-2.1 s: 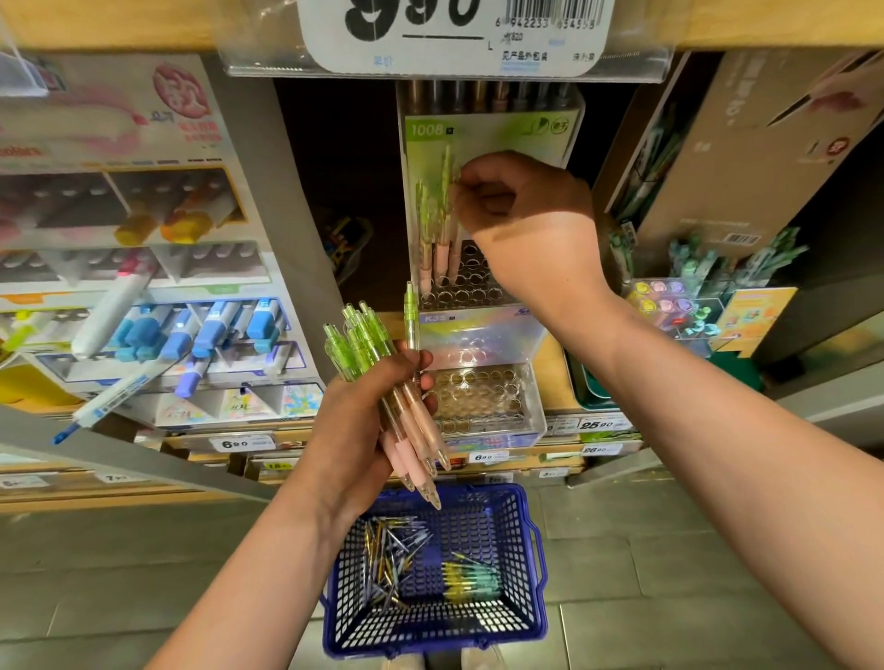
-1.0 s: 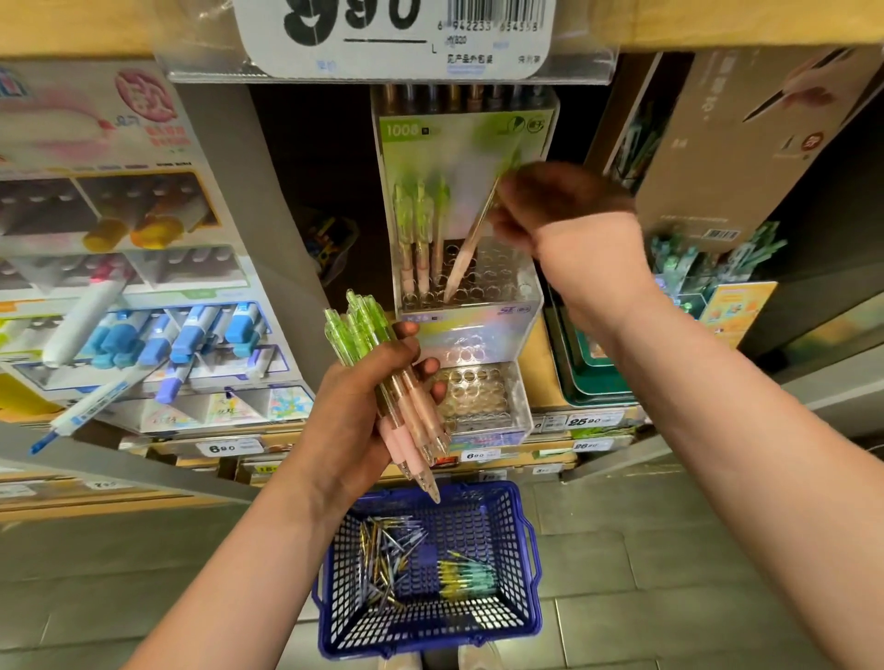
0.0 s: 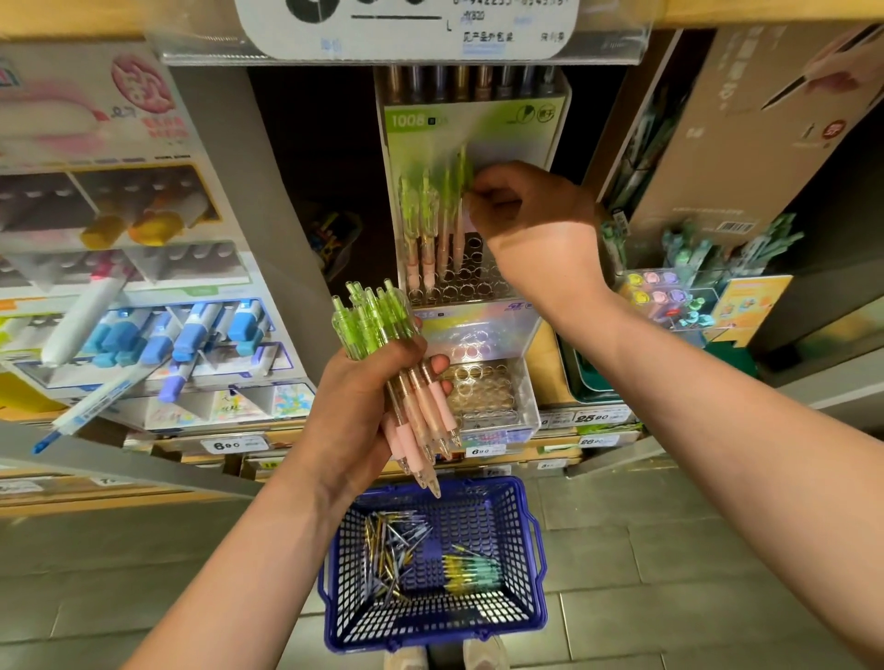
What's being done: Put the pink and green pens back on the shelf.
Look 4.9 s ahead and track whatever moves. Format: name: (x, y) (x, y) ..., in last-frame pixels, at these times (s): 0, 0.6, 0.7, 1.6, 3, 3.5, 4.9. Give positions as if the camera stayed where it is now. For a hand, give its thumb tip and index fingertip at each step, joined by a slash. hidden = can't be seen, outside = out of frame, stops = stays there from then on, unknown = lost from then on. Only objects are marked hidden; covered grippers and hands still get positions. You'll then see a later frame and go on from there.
bunch of pink and green pens: (398, 383) (406, 384) (407, 387) (398, 383) (395, 384) (392, 384) (380, 399)
pink and green pen: hidden (430, 347) (432, 347) (454, 200) (446, 232) (446, 232) hidden
pink and green pen: hidden hidden hidden hidden (490, 187) (462, 221) hidden
left hand: (425, 350)/(424, 336) (441, 348)/(450, 340) (444, 349)/(455, 342) (427, 339)/(437, 342) (421, 339)/(424, 323) (415, 343)/(430, 338) (404, 340)/(420, 351)
right hand: (470, 196)/(467, 198) (419, 308)/(425, 307) (421, 306)/(425, 307) (471, 174)/(467, 170) (509, 161)/(507, 160) (477, 200)/(474, 195) (439, 201)/(429, 192)

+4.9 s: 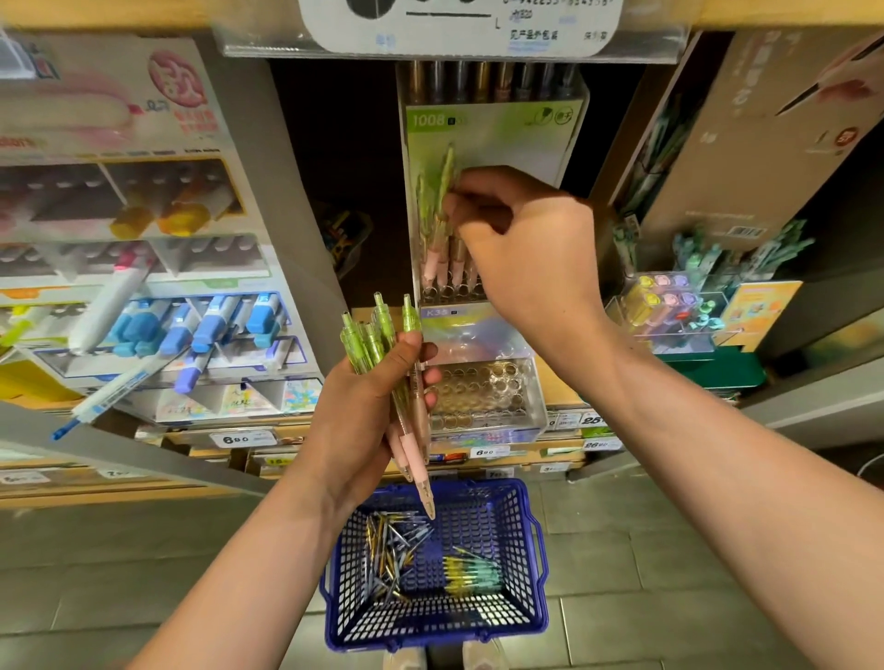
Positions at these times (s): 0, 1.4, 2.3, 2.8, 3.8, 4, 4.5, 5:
bunch of pink and green pens: (394, 394) (415, 401) (415, 398) (407, 405) (421, 406) (421, 405) (415, 407) (417, 394)
pink and green pen: (439, 218) (429, 243) (429, 243) (429, 243) (429, 243) (429, 243) (429, 243) hidden
pink and green pen: hidden (443, 370) (453, 230) (447, 242) (447, 242) (447, 242) (447, 242) hidden
pink and green pen: hidden hidden (429, 367) (427, 364) (506, 200) (487, 205) (464, 243) (465, 245)
left hand: (419, 336)/(432, 347) (436, 342)/(453, 338) (427, 337)/(437, 340) (426, 336)/(441, 334) (444, 359)/(442, 342) (440, 347)/(439, 337) (423, 347)/(428, 343) (421, 330)/(432, 330)
right hand: (458, 200)/(447, 190) (440, 341)/(436, 339) (464, 211)/(460, 201) (433, 285)/(439, 302) (519, 184)/(531, 172) (503, 187)/(514, 176) (472, 233)/(472, 230) (446, 310)/(458, 324)

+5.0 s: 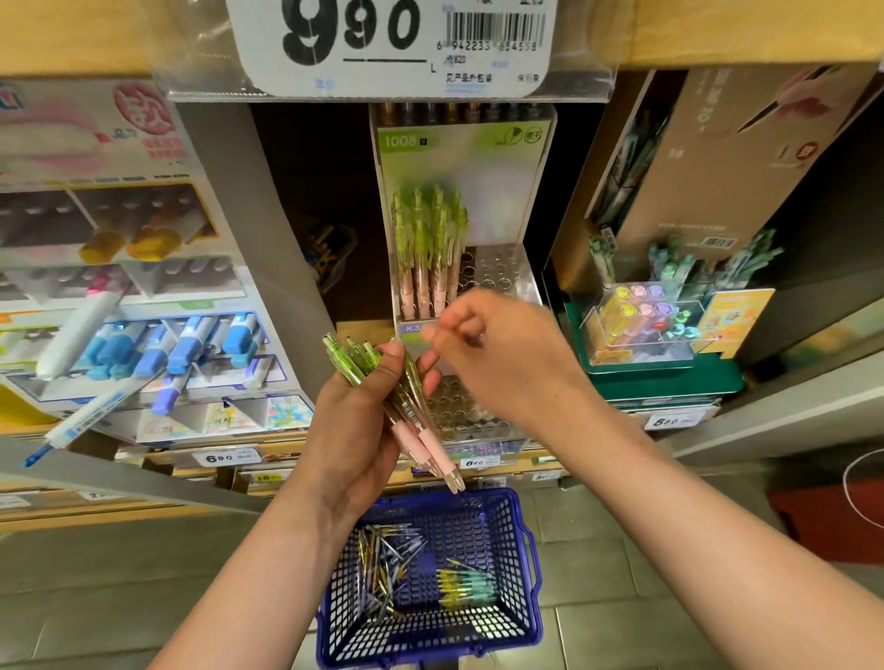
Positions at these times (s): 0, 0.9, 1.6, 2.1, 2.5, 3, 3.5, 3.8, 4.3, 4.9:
bunch of pink and green pens: (396, 410) (382, 399) (411, 420) (398, 408) (401, 407) (390, 419) (373, 425) (371, 422) (389, 426) (386, 448)
pink and green pen: hidden (447, 328) (461, 254) (458, 261) (458, 261) hidden hidden hidden hidden hidden
pink and green pen: hidden hidden hidden (427, 392) (433, 398) (451, 261) (409, 266) (405, 275) stops
pink and green pen: hidden hidden hidden hidden hidden hidden (398, 409) (398, 400) (420, 374) (454, 232)
left hand: (399, 347)/(412, 345) (385, 344)/(400, 342) (415, 382)/(433, 367) (408, 364)/(419, 350) (418, 364)/(441, 354) (399, 374)/(417, 366) (379, 372)/(395, 366) (383, 363)/(399, 366) (408, 367)/(440, 374) (398, 391)/(416, 395)
right hand: (422, 327)/(435, 340) (459, 304)/(451, 308) (480, 242)/(476, 250) (465, 287)/(460, 295) (418, 382)/(414, 361) (455, 254)/(456, 259) (415, 261)/(414, 259) (420, 285)/(411, 293) (402, 335)/(415, 328) (479, 226)/(470, 206)

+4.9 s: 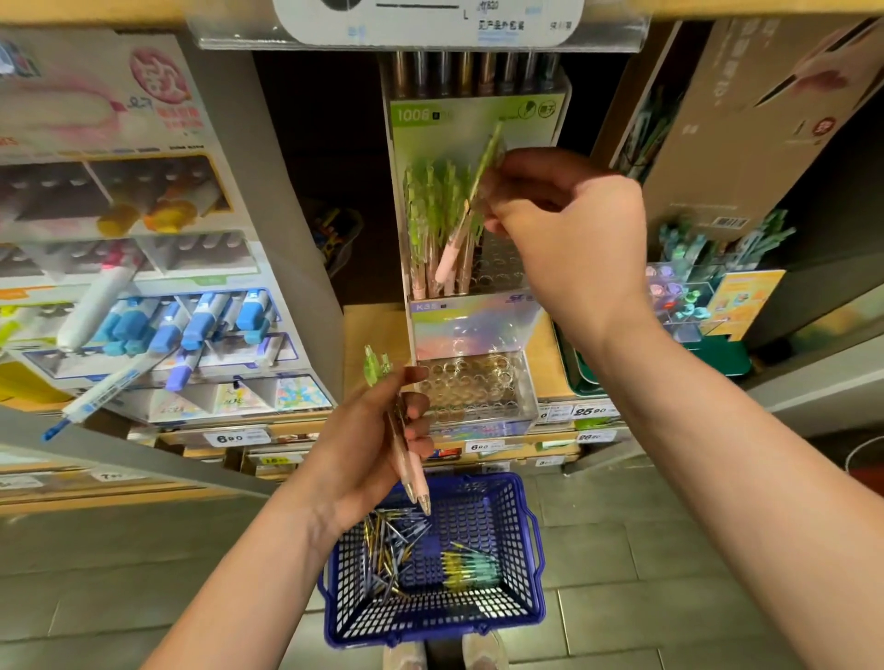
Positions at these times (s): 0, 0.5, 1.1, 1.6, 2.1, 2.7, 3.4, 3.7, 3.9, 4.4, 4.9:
bunch of pink and green pens: (398, 426) (391, 414) (399, 411) (398, 390) hidden hidden hidden hidden hidden hidden hidden
pink and green pen: (468, 207) (435, 253) stops
pink and green pen: hidden (407, 384) (422, 381) (420, 362) (471, 296) (475, 210) (457, 250) stops
pink and green pen: hidden hidden hidden hidden (384, 403) (409, 369) (438, 336) (465, 309) (515, 218) (474, 247) (474, 250)
left hand: (409, 370)/(426, 374) (405, 369)/(420, 360) (417, 367)/(436, 361) (417, 352)/(433, 335) (393, 344)/(420, 358) (407, 353)/(419, 339) (442, 348)/(449, 324) (458, 332)/(463, 315) (448, 340)/(452, 329) (452, 358)/(452, 339) (441, 349)/(453, 326)
right hand: (493, 201)/(484, 180) (443, 251)/(446, 241) (442, 258)/(450, 242) (424, 319)/(429, 334) (492, 257)/(483, 263) (497, 193)/(486, 190) (458, 264)/(460, 284) (471, 287)/(473, 288) (535, 212)/(525, 205) (482, 243)/(485, 242) (503, 276)/(498, 269)

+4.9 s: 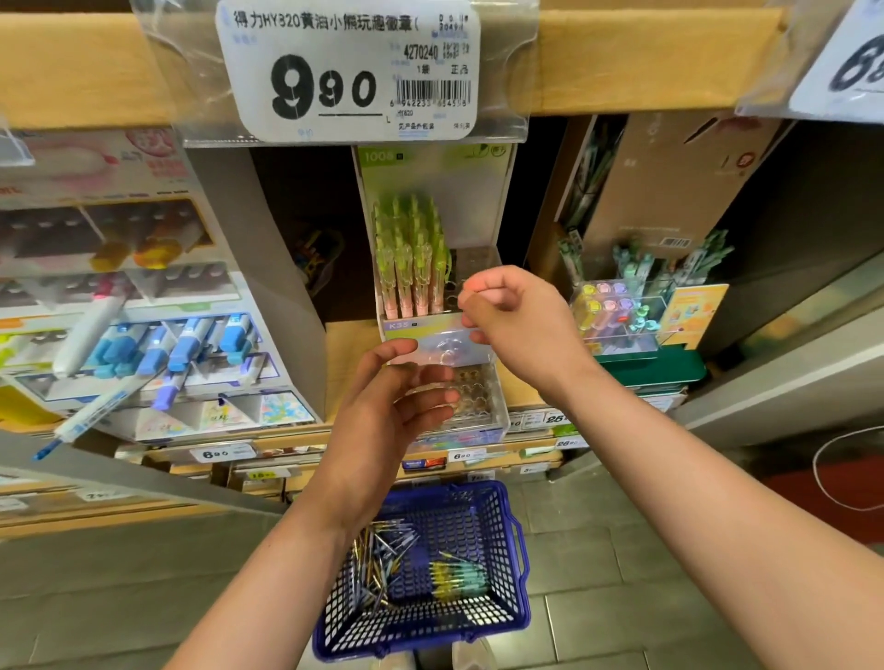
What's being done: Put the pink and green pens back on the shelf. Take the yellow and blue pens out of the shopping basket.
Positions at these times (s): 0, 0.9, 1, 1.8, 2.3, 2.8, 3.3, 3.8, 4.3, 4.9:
bunch of yellow and blue pens: (457, 568) (457, 568) (457, 568) (451, 565) (453, 557) (424, 547) (398, 557) stops
left hand: (410, 365)/(421, 344) (381, 548)/(401, 541) (382, 561)/(401, 557) (401, 543)/(407, 549) (397, 548)/(403, 553) (414, 535)/(420, 544) (397, 534)/(402, 539) stops
right hand: (467, 297)/(462, 290) (462, 578)/(460, 568) (454, 592)/(455, 582) (455, 577)/(450, 550) (454, 568)/(453, 549) (416, 554)/(416, 555) (427, 546)/(422, 544) (468, 546)/(462, 546) (451, 583)/(448, 554) (429, 553)/(433, 557)

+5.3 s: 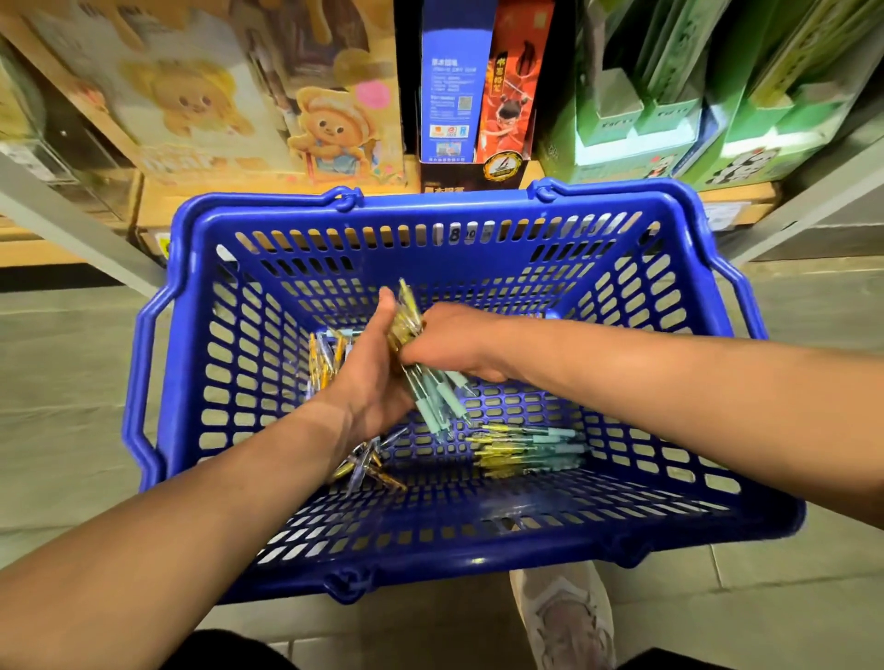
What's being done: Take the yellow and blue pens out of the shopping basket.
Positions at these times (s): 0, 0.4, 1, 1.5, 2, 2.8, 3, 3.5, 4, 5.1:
bunch of yellow and blue pens: (420, 366) (396, 360) (383, 357) (388, 364) (406, 364) (420, 348) (420, 346) (415, 343) (394, 342) (410, 322)
handful of yellow and blue pens: (431, 355) (407, 364) hidden hidden hidden hidden hidden hidden hidden hidden
handful of yellow and blue pens: (526, 438) (526, 438) (519, 444) (510, 408) (449, 339) (464, 314) (462, 309) (441, 347) (497, 386) (461, 420)
left hand: (392, 291)/(449, 325) (407, 300)/(439, 316) (411, 312)/(404, 326) (410, 323)/(414, 332) (418, 304)/(447, 331) (441, 307)/(452, 328) (442, 310)/(450, 321) (429, 306)/(443, 312) (414, 310)/(417, 312) (447, 306)/(420, 283)
right hand: (402, 359)/(408, 359) (407, 344)/(410, 353) (524, 437)/(502, 423) (501, 411)/(515, 409) (412, 336)/(422, 339) (430, 299)/(431, 311) (427, 280)/(437, 305) (424, 285)/(432, 297) (407, 365)/(430, 351) (472, 362)/(437, 385)

